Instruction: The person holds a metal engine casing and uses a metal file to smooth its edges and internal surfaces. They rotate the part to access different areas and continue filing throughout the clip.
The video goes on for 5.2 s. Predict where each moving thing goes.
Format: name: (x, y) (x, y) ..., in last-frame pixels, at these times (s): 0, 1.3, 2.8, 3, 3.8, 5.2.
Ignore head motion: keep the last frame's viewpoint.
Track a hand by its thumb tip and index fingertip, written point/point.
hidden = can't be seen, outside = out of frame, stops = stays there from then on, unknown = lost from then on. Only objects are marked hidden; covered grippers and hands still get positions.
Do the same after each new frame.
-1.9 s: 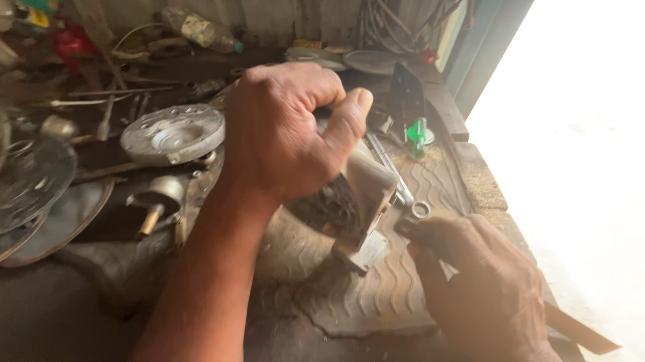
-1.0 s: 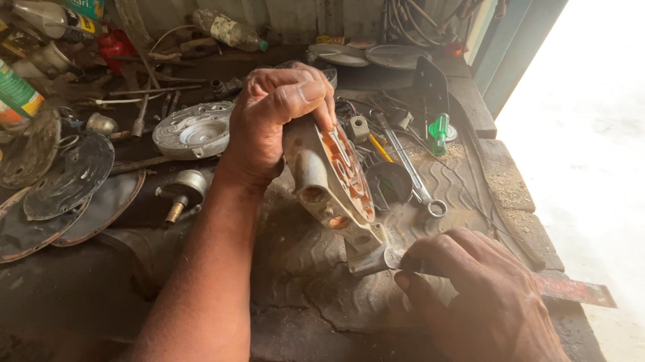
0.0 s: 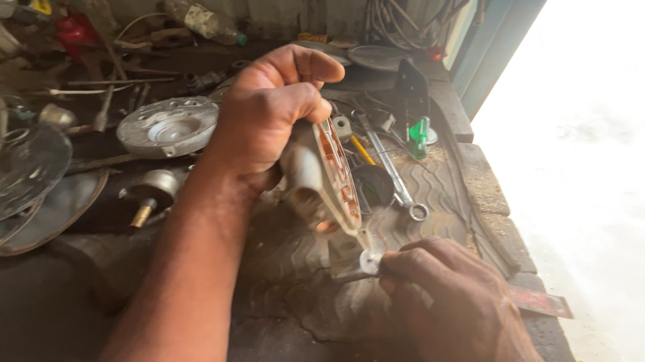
metal engine casing: (317, 179) (326, 176) (334, 188) (339, 192) (329, 181) (333, 192)
flat metal file blade: (484, 290) (468, 290) (487, 276) (488, 280) (472, 258) (461, 183)
left hand: (316, 102)/(328, 77) (346, 133)/(375, 91) (389, 144)/(409, 108) (386, 147)/(412, 112) (371, 134)/(392, 96) (382, 149)/(408, 116)
right hand: (394, 284)/(385, 264) (363, 290)/(356, 270) (379, 256)/(373, 255) (371, 261)/(361, 252) (466, 246)/(456, 232) (388, 220)/(396, 207)

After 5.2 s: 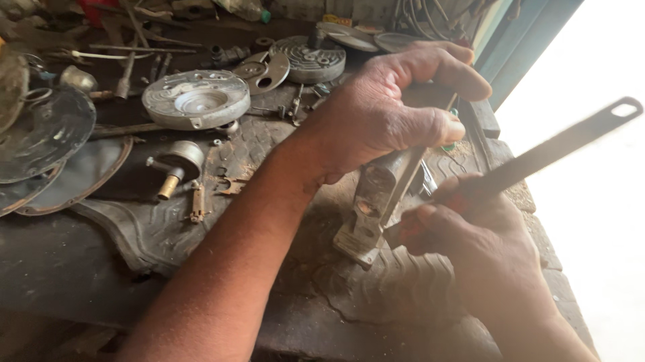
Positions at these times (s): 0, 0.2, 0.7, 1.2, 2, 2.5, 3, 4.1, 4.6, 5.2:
flat metal file blade: (509, 173) (524, 182) (532, 186) (514, 191) (515, 183) (514, 187) (508, 187) (547, 213) (531, 175) (520, 179)
right hand: (428, 206)/(434, 195) (427, 220)/(432, 209) (446, 214)/(448, 202) (436, 214)/(440, 203) (437, 211)/(439, 202) (439, 215)/(438, 205) (430, 214)/(430, 202) (436, 211)/(442, 208) (427, 213)/(435, 201) (424, 210)/(434, 199)

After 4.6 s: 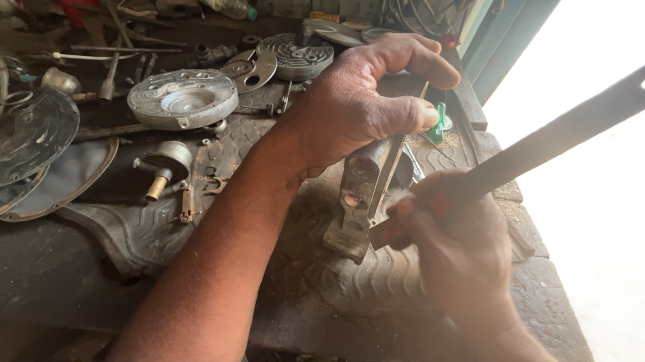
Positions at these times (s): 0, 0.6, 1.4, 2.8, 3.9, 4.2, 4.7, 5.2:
flat metal file blade: (514, 163) (504, 168) (521, 218) (525, 229) (521, 249) (520, 254) (520, 263) (518, 276)
right hand: (413, 205)/(421, 193) (410, 202)/(420, 191) (386, 235)/(393, 225) (384, 238)/(392, 226) (381, 238)/(384, 232) (385, 243)/(385, 241) (382, 243)/(383, 237) (381, 246)/(381, 238)

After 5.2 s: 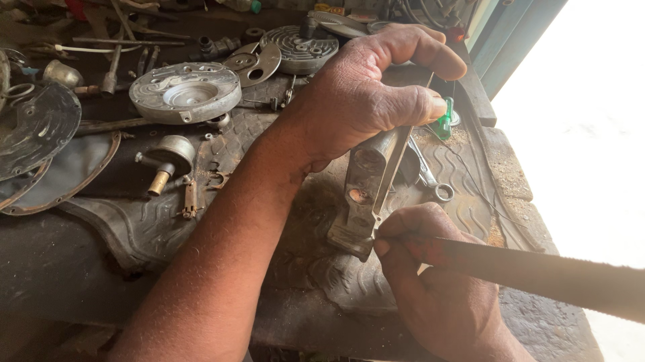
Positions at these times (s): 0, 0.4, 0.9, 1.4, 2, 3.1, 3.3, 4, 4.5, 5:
metal engine casing: (377, 157) (378, 157) (376, 157) (376, 159) (376, 158) (371, 158) (371, 159) (377, 185) (381, 182) (385, 161)
flat metal file blade: (524, 273) (519, 284) (482, 314) (518, 296) (444, 259) (468, 263) (471, 258) (421, 262) (399, 254) (400, 253)
left hand: (436, 109)/(454, 71) (437, 107)/(456, 71) (434, 108)/(454, 72) (434, 109)/(454, 75) (433, 107)/(455, 71) (431, 106)/(450, 74) (432, 108)/(451, 75) (448, 131)/(469, 90) (449, 122)/(474, 87) (454, 117)/(467, 80)
right hand: (384, 242)/(384, 234) (383, 245)/(387, 235) (376, 253)/(379, 243) (413, 225)/(418, 216) (459, 238)/(445, 194) (455, 261)/(430, 201) (480, 281)/(462, 226) (417, 281)/(404, 234) (413, 275)/(392, 241) (416, 264)/(384, 233)

